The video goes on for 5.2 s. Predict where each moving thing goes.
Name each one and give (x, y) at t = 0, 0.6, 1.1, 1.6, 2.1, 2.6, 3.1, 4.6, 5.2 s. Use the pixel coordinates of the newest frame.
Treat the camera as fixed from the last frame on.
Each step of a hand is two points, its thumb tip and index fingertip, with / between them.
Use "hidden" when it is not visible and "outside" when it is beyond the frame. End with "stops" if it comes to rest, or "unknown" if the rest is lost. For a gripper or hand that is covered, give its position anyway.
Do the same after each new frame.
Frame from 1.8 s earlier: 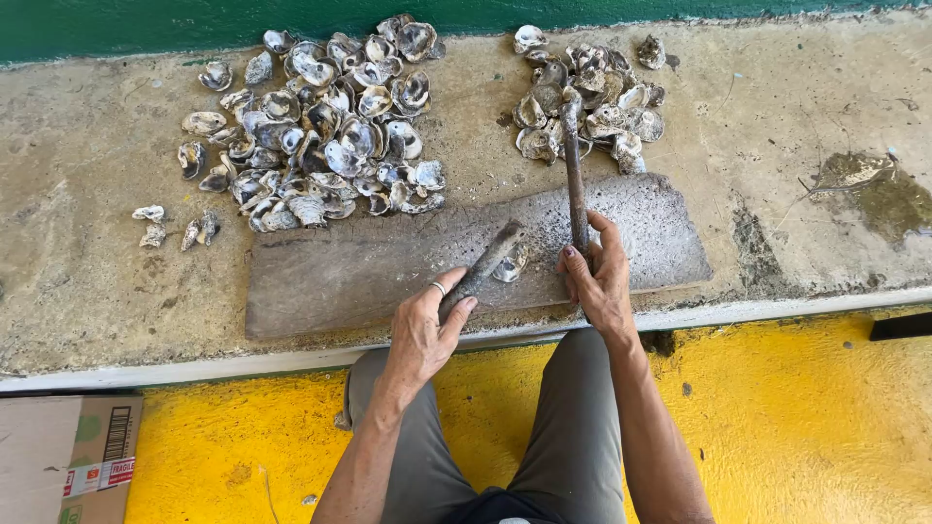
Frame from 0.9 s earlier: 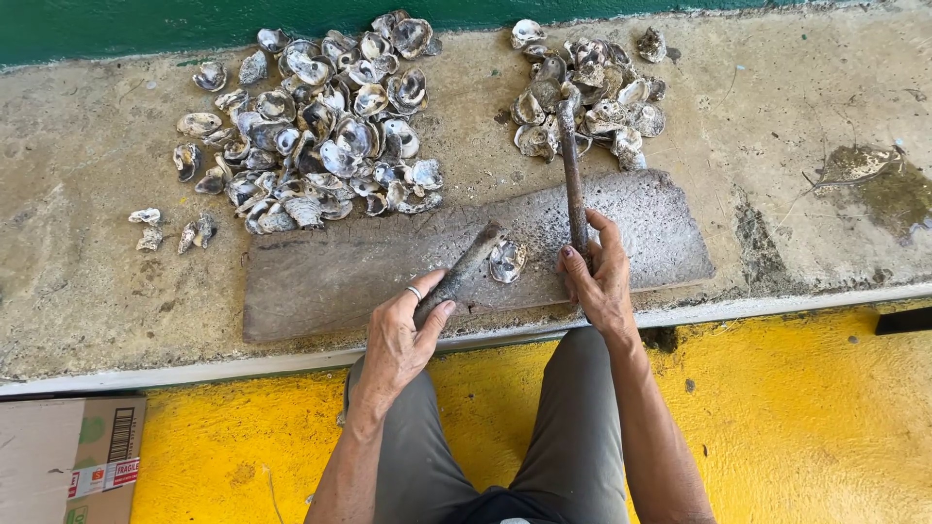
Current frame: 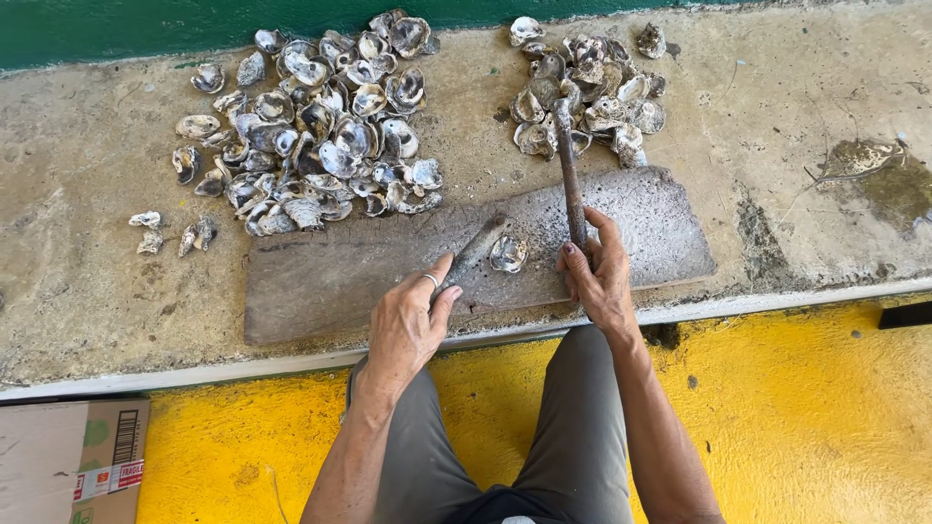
long metal rod: (572, 201) (564, 246) (579, 235) (557, 246) (577, 223) (565, 234) (553, 250) (559, 236) (555, 238)
wood-handled nail punch: (457, 269) (466, 258) (465, 257) (470, 256) stops
left hand: (457, 292)/(448, 259) (460, 287)/(453, 249) (461, 284)/(456, 246) (463, 284)/(458, 248) (465, 282)/(459, 243) stops
right hand: (568, 246)/(582, 211) (584, 296)/(580, 240) (597, 291)/(598, 243) (581, 292)/(566, 245) (601, 273)/(595, 228) (582, 280)/(573, 234) (576, 293)/(575, 243) (589, 284)/(577, 237) (580, 278)/(565, 236)

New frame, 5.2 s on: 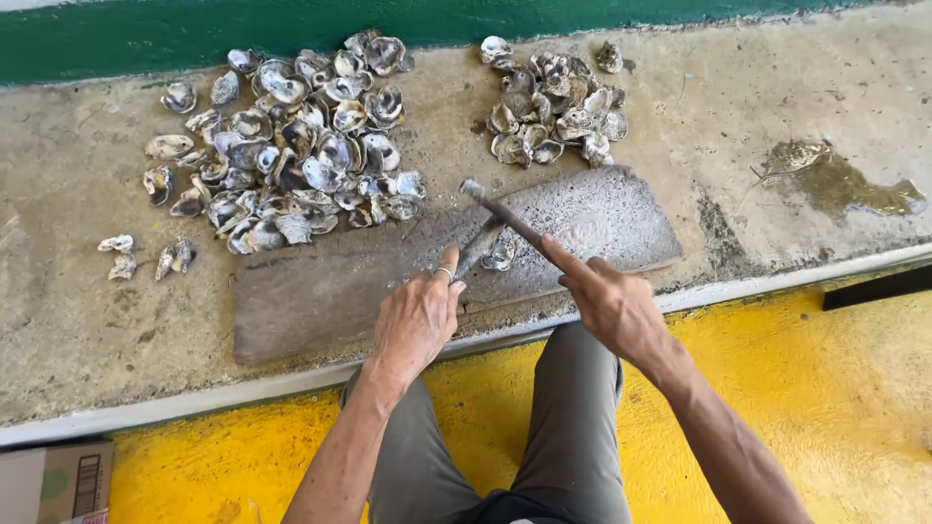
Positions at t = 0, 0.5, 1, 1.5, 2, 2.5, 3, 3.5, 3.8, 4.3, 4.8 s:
long metal rod: (540, 243) (528, 252) (539, 247) (537, 246) (540, 240) (557, 235) (543, 246) (553, 248) (539, 241) (571, 229) (536, 243)
right hand: (565, 280)/(550, 240) (554, 292)/(542, 245) (562, 288)/(550, 245) (563, 288)/(552, 243) (562, 280)/(553, 237) (584, 276)/(576, 233) (562, 290)/(555, 243) (569, 290)/(560, 243) (556, 285)/(545, 240) (577, 275)/(580, 233) (557, 285)/(543, 244)

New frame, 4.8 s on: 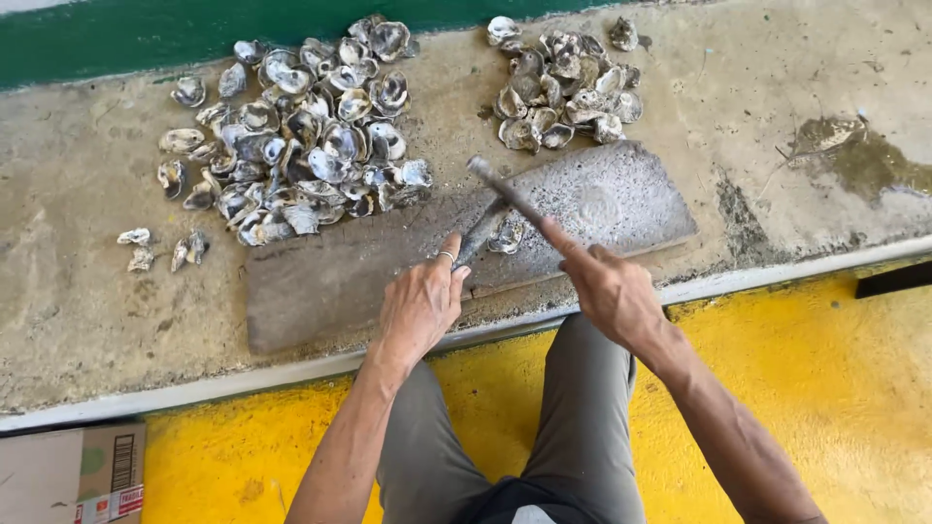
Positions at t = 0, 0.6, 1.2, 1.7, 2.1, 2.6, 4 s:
long metal rod: (542, 223) (549, 231) (557, 219) (565, 212) (564, 212) (571, 216) (571, 216)
wood-handled nail punch: (466, 249) (463, 249) (463, 251) (459, 253) (464, 281) (491, 284) (550, 328)
round brown and white oyster shell: (505, 234) (505, 234) (505, 234) (505, 234) (502, 231) (502, 212) (500, 258)
left hand: (462, 274)/(451, 238) (463, 272)/(453, 238) (462, 274)/(450, 238) (452, 275)/(444, 239) (477, 306)/(462, 254) (499, 313)/(481, 272) (503, 277)/(499, 233)
right hand: (566, 266)/(550, 224) (573, 272)/(556, 223) (579, 264)/(568, 212) (579, 240)/(571, 198) (583, 237)/(566, 208) (548, 275)/(546, 250) (572, 306)/(533, 301)

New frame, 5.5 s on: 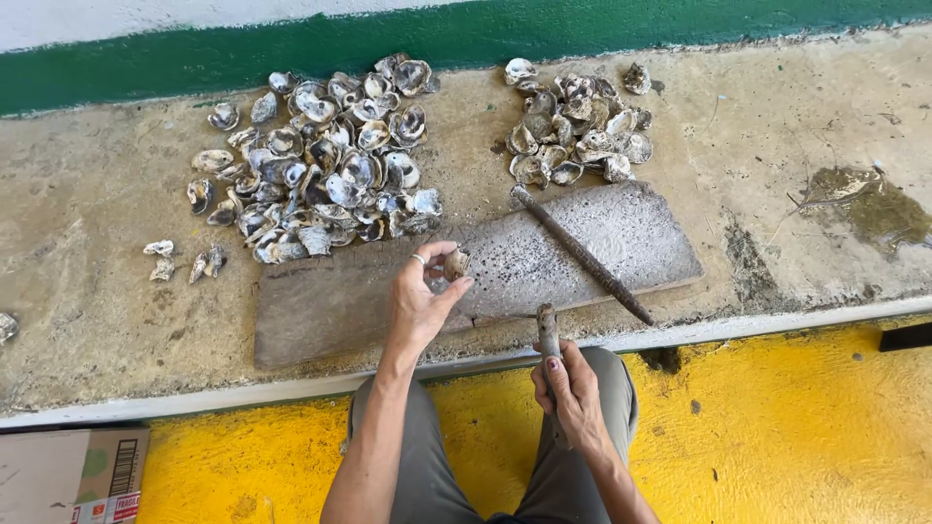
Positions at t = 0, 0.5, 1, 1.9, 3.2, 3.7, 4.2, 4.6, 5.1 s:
wood-handled nail punch: (553, 373) (552, 380) (569, 343) (567, 281) (546, 315) (534, 331) (501, 325) (470, 297) (468, 292)
round brown and white oyster shell: (454, 265) (549, 127) stops
flat bluish-white oyster shell: (425, 202) (425, 202) (425, 202) (465, 212) (498, 266) (497, 280) stops
left hand: (470, 282)/(455, 251) (553, 117)/(499, 58) (382, 202)/(387, 197) (454, 209)/(449, 197) (498, 252)/(502, 242) (553, 363)/(495, 292) (504, 354)/(486, 303) (462, 318)/(464, 277) (465, 312)/(465, 272)
right hand: (551, 358)/(536, 347) (551, 372)/(538, 365) (568, 337)/(559, 329) (566, 270)/(553, 263) (534, 302)/(539, 300) (518, 297)/(538, 307) (550, 287)/(556, 278) (600, 274)/(608, 252) (601, 285)/(613, 282)

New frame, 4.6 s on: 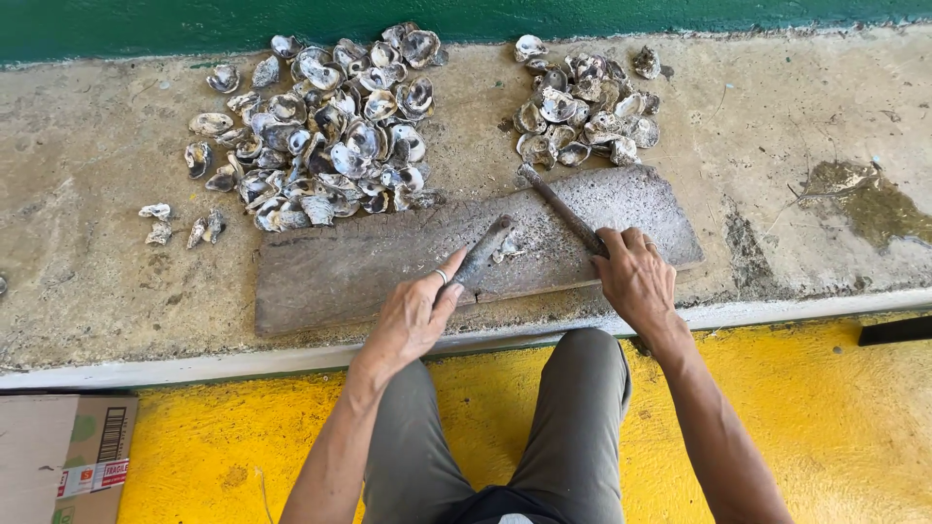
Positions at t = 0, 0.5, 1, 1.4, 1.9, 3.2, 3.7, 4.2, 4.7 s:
long metal rod: (587, 236) (589, 251) (558, 253) (563, 251) (555, 252) (583, 237) (589, 227) (552, 256) (545, 265)
right hand: (594, 257)/(603, 235) (594, 268)/(605, 266) (572, 290)/(569, 240) (574, 288)/(571, 238) (574, 288)/(566, 238) (600, 280)/(599, 227) (600, 273)/(604, 220) (572, 299)/(564, 249) (568, 302)/(556, 258)

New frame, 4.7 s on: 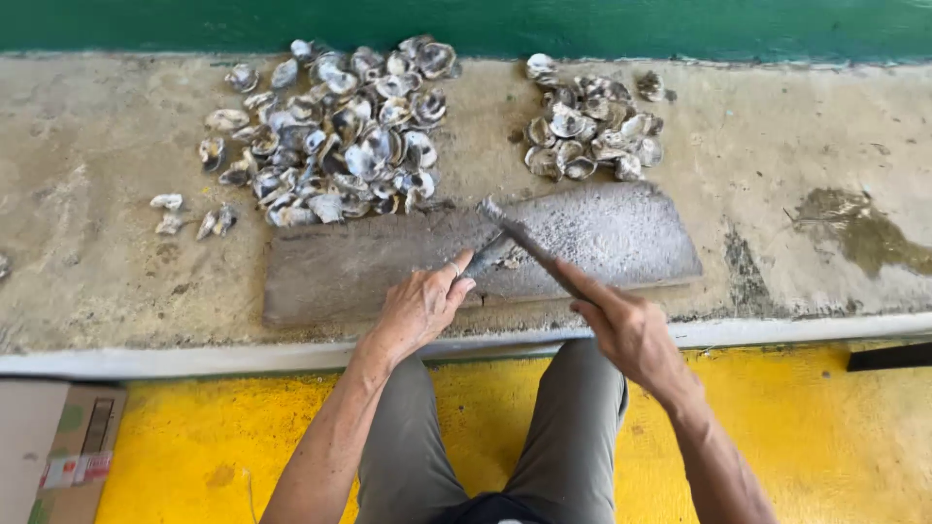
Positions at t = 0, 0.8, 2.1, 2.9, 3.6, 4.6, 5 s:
long metal rod: (553, 268) (564, 258) (570, 277) (575, 318) (558, 274) (593, 233) (577, 246)
right hand: (574, 306)/(565, 261) (577, 294)/(571, 246) (588, 318)/(583, 272) (600, 359)/(586, 313) (574, 310)/(565, 273) (609, 278)/(611, 231) (597, 280)/(591, 234)

